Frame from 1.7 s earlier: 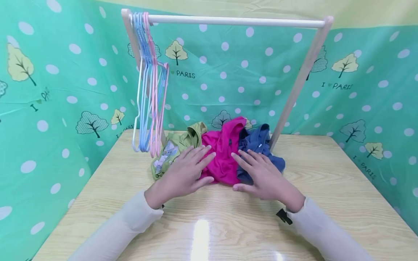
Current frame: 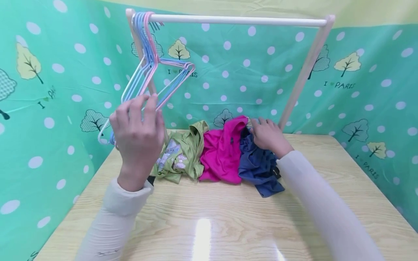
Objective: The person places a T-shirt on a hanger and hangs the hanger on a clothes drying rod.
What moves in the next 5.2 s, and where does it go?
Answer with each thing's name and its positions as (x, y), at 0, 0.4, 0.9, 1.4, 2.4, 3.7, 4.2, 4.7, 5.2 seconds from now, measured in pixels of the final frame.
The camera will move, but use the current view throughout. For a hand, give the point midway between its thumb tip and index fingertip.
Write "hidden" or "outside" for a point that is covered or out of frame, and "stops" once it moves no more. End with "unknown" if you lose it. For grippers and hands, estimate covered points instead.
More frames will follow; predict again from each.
navy blue T-shirt: (258, 164) (258, 161) (258, 162) (258, 161) (258, 161) (259, 154) stops
pink wire hanger: (157, 87) (160, 83) (161, 82) (160, 82) (166, 73) (207, 102) (212, 106) (214, 110) (215, 108)
left hand: (153, 100) (134, 98) (122, 99) (122, 100) (125, 100) (159, 116) (165, 119) (170, 123) (174, 125)
right hand: (250, 124) (257, 126) (261, 130) (261, 130) (259, 129) (261, 105) (261, 103) stops

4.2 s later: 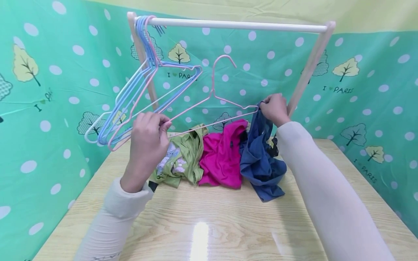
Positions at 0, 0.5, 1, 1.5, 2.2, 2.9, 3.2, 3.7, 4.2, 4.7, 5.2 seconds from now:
navy blue T-shirt: (261, 157) (260, 158) (259, 157) (259, 156) (257, 156) (256, 156) (255, 156) (253, 156) (250, 155) stops
pink wire hanger: (213, 109) (214, 114) (216, 112) (220, 115) (211, 113) (217, 115) (209, 113) (213, 113) (213, 113) (215, 114) (217, 114)
left hand: (165, 123) (170, 126) (175, 129) (180, 131) (170, 127) (169, 127) (164, 125) (168, 127) (170, 128) (173, 129) (175, 130)
right hand: (262, 107) (264, 106) (263, 104) (256, 108) (250, 110) (249, 107) (251, 108) (246, 111) (236, 106) (234, 106) (232, 107)

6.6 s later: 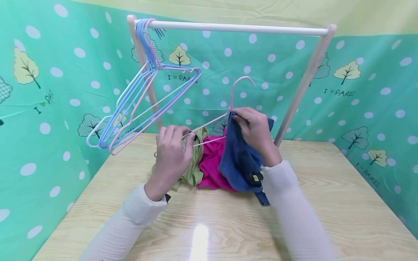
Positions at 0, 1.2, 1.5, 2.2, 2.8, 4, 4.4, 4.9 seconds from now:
navy blue T-shirt: (242, 159) (241, 160) (242, 161) (242, 155) (236, 153) (236, 157) (233, 153) (230, 150)
pink wire hanger: (227, 120) (231, 124) (232, 123) (239, 118) (243, 114) (249, 111) (253, 110) (259, 108)
left hand: (189, 133) (222, 166) (223, 171) (222, 152) (210, 138) (207, 151) (196, 135) (187, 126)
right hand: (230, 113) (236, 117) (236, 117) (243, 114) (248, 113) (253, 111) (258, 113) (263, 116)

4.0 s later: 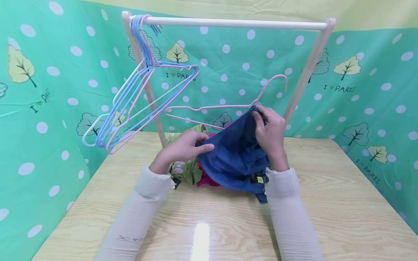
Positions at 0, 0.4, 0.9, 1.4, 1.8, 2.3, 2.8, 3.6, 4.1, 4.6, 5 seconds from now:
navy blue T-shirt: (235, 155) (231, 151) (229, 148) (222, 146) (221, 144) (221, 145) (221, 150) (224, 155) (221, 144) (213, 141) (212, 148)
pink wire hanger: (248, 109) (252, 107) (257, 106) (255, 106) (255, 109) (256, 112) (256, 114) (249, 117) (253, 106) (261, 104) (250, 109)
left hand: (206, 150) (194, 133) (185, 125) (171, 111) (168, 108) (168, 106) (171, 112) (189, 128) (178, 114) (162, 111) (162, 114)
right hand: (252, 108) (257, 110) (262, 113) (259, 113) (256, 114) (257, 119) (258, 120) (250, 118) (256, 111) (263, 110) (254, 108)

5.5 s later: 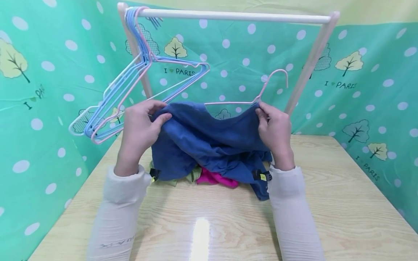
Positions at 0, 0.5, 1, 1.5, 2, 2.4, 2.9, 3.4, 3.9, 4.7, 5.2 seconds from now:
pink wire hanger: (253, 104) (249, 107) (243, 109) (243, 109) (244, 109) (234, 112) (245, 107) (236, 109) (234, 110) (219, 100) (216, 98)
left hand: (165, 109) (165, 107) (172, 116) (176, 116) (183, 116) (194, 119) (181, 113) (188, 118) (190, 117) (174, 109) (171, 109)
right hand: (255, 104) (252, 108) (246, 108) (245, 109) (245, 108) (236, 111) (246, 107) (238, 109) (236, 110) (248, 110) (259, 110)

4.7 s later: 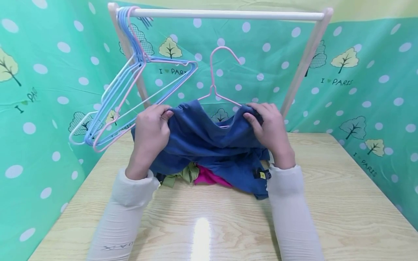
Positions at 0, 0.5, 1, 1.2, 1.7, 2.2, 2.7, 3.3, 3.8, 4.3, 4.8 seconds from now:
pink wire hanger: (215, 100) (211, 98) (207, 95) (206, 94) (205, 92) (212, 97) (221, 103) (229, 106) (238, 106) (235, 106) (231, 107)
left hand: (169, 109) (166, 109) (164, 108) (162, 108) (161, 108) (169, 110) (177, 113) (179, 119) (171, 122) (183, 119) (180, 122)
right hand: (244, 109) (255, 109) (270, 107) (275, 107) (278, 111) (264, 104) (237, 106) (238, 107) (247, 106) (244, 107) (241, 107)

